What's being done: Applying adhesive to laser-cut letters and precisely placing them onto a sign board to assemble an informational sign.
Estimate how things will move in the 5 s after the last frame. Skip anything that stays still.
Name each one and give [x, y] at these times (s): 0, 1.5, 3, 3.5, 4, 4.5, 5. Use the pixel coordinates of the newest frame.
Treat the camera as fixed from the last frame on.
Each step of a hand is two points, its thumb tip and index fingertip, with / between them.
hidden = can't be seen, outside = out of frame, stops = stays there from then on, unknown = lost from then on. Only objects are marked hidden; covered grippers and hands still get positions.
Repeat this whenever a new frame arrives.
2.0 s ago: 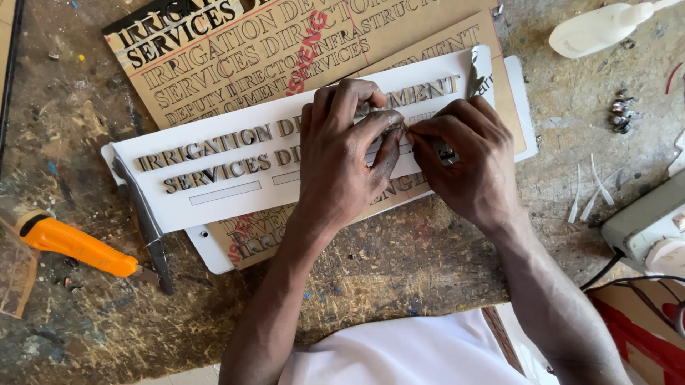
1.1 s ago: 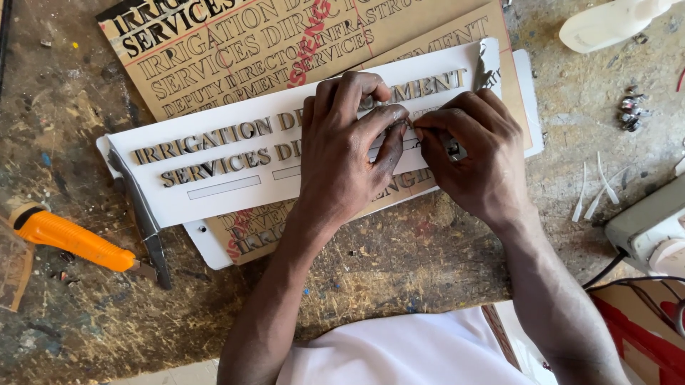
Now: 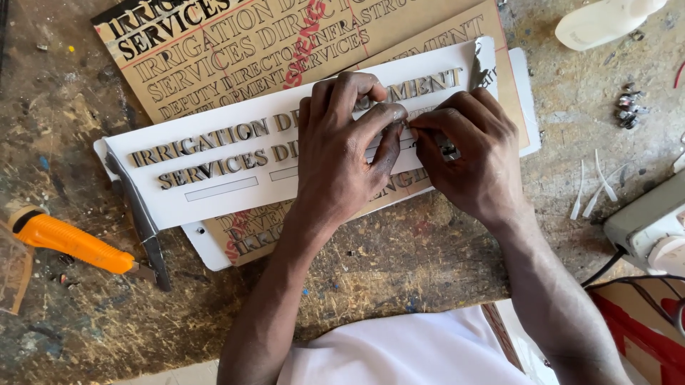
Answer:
left hand: [399, 124]/[398, 115] [397, 129]/[388, 131] [394, 134]/[394, 128] [395, 132]/[393, 131] [397, 132]/[391, 135] [394, 132]/[393, 131] [393, 131]/[400, 127]

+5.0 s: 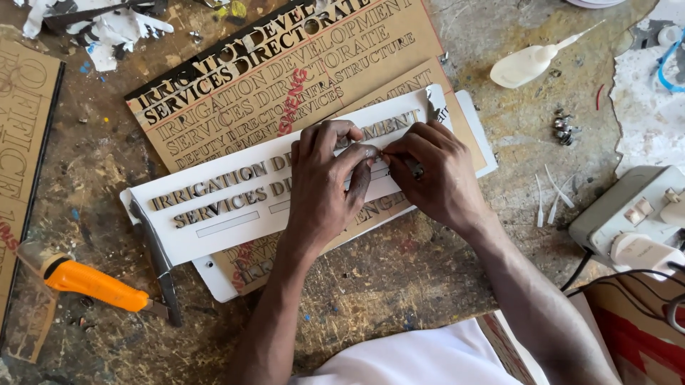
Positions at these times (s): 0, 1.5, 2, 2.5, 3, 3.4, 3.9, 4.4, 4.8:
white plastic glue bottle: [523, 65] [523, 65] [525, 64] [536, 75] [503, 101] [485, 110] [479, 114] stops
small laser-cut letter T: hidden [403, 182] [403, 182] [403, 182] [403, 182] [403, 182] [394, 182] [372, 167] [374, 167]
left hand: [366, 163]/[371, 159] [362, 168]/[370, 148] [362, 171]/[371, 153] [363, 170]/[372, 154] [399, 191]/[380, 175] [410, 193]/[395, 169] [400, 191]/[384, 181] [376, 177]/[365, 163] [379, 177]/[367, 165]
right hand: [388, 157]/[387, 153] [518, 95]/[515, 99] [499, 81]/[545, 42] [523, 83]/[567, 40] [488, 115]/[503, 90] [490, 99]/[482, 103] [478, 104]/[473, 110] stops

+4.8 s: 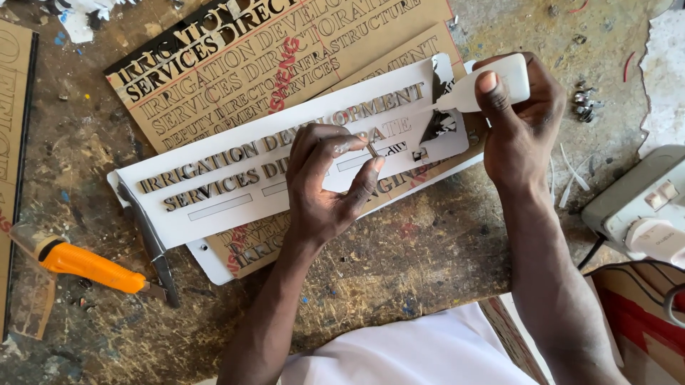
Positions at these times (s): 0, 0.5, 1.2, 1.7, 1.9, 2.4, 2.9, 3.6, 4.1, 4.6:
white plastic glue bottle: [489, 84] [488, 86] [489, 87] [486, 86] [485, 86] [484, 86] [496, 82] [495, 81] [561, 44] [528, 29]
right hand: [487, 79]/[481, 81] [481, 79]/[480, 85] [481, 80]/[479, 85] [481, 82]/[479, 81] [479, 84]/[476, 85] [478, 86]/[475, 86] [494, 73]/[484, 77] [492, 75]/[485, 79] [521, 58]/[581, 26] [553, 71]/[612, 26]

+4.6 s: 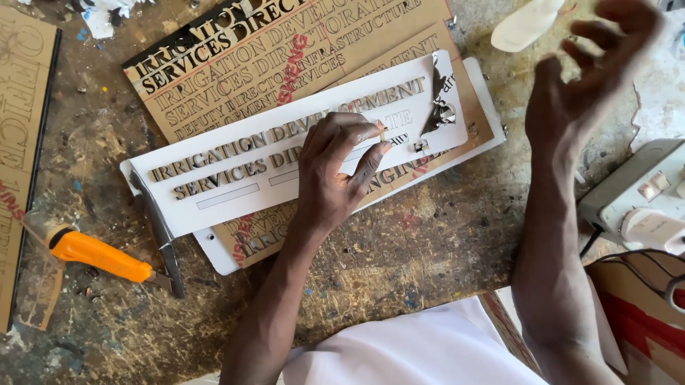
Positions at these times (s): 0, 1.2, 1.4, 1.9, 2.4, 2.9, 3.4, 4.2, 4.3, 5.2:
small laser-cut letter T: [382, 136] [398, 120] [398, 120] [389, 119] stops
left hand: [386, 146]/[377, 130] [381, 139]/[375, 128] [386, 120]/[377, 114] [379, 124]/[375, 119] [388, 160]/[387, 141] [390, 169]/[396, 140] [392, 169]/[397, 138] [394, 163]/[397, 140] [390, 161]/[397, 138] [392, 160]/[396, 133]
right hand: [547, 66]/[600, 20] [414, 117]/[413, 111] [399, 114]/[398, 109] [399, 116]/[396, 109] stops

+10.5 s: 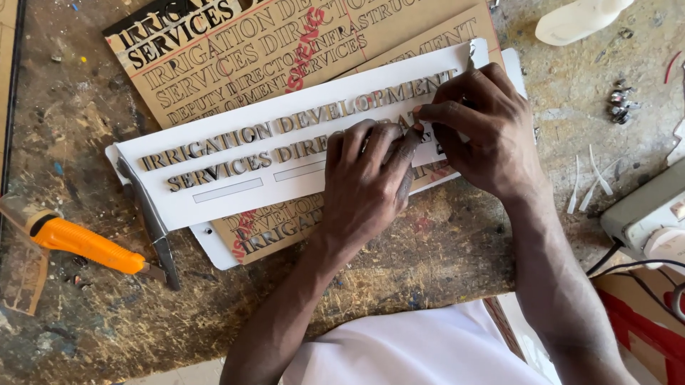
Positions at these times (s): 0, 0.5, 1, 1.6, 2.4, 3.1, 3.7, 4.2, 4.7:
left hand: [405, 163]/[415, 130] [405, 163]/[412, 128] [410, 156]/[412, 126] [409, 156]/[415, 127] [410, 156]/[414, 126] [407, 158]/[416, 121] [404, 151]/[408, 113] stops
right hand: [433, 115]/[419, 113] [432, 121]/[421, 117] [433, 118]/[419, 116] [435, 119]/[421, 114] [434, 120]/[418, 117] [445, 116]/[426, 110] [433, 123]/[419, 122] [433, 126]/[419, 123] [434, 130]/[419, 127]

